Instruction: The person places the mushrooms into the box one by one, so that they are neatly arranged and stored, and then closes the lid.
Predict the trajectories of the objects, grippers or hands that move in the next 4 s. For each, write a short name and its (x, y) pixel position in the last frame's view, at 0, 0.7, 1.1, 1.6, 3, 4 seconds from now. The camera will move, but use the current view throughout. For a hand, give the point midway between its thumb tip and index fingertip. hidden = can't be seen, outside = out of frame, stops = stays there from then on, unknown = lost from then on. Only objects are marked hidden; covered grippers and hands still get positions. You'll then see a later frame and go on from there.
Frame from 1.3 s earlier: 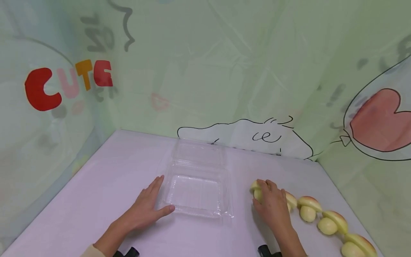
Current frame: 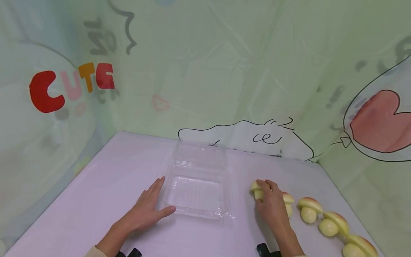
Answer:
yellow toy mushroom with red-tinted cap: (258, 191) (254, 182) (249, 179) (242, 173) (217, 170) (194, 171)
right hand: (269, 190) (264, 183) (258, 180) (251, 175) (226, 171) (203, 171)

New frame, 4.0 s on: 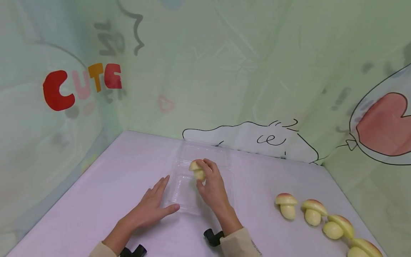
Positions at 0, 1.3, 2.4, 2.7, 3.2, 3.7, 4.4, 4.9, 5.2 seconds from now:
yellow toy mushroom with red-tinted cap: (198, 170) (183, 179) stops
right hand: (207, 171) (193, 178) (198, 172) (203, 168) (216, 163) (238, 160) (265, 166) (282, 175) (285, 181)

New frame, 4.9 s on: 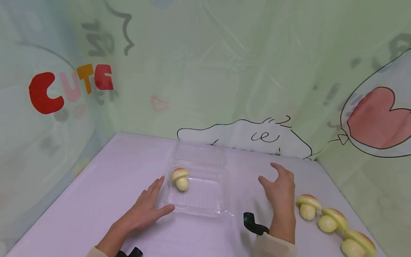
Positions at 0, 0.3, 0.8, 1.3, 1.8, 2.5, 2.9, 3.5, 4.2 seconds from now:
yellow toy mushroom with red-tinted cap: hidden hidden hidden (278, 200) (279, 199) (280, 193) (282, 187) (277, 179) (260, 170)
right hand: (276, 171) (280, 177) (284, 186) (289, 192) (289, 192) (292, 186) (293, 182) (290, 175) (272, 166)

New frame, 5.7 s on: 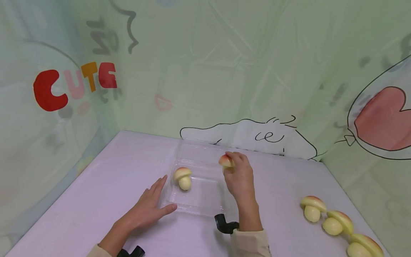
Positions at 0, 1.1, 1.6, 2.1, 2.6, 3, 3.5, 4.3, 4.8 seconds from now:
yellow toy mushroom with red-tinted cap: (227, 164) (206, 172) (203, 177) (201, 180) stops
right hand: (236, 161) (216, 169) (212, 174) (209, 176) (209, 175) (210, 175) (216, 169) (234, 163) (243, 163)

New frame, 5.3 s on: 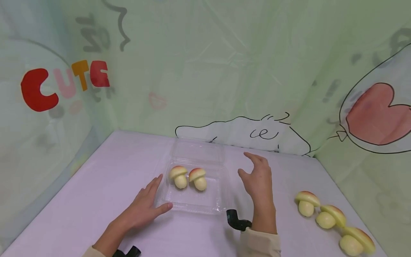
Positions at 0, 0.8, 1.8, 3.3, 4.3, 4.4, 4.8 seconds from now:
yellow toy mushroom with red-tinted cap: (307, 203) (307, 203) (307, 203) (303, 201) (299, 187) (298, 185) (295, 176)
right hand: (253, 162) (268, 166) (290, 174) (313, 193) (314, 185) (314, 183) (310, 175)

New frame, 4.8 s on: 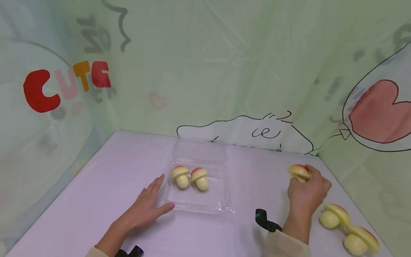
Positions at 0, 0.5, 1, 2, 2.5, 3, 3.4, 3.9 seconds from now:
yellow toy mushroom with red-tinted cap: (298, 176) (287, 169) (277, 165) (248, 160) (239, 161) (230, 164) (224, 168) (219, 171)
right hand: (312, 174) (301, 167) (288, 163) (261, 156) (251, 157) (241, 161) (233, 165) (228, 169)

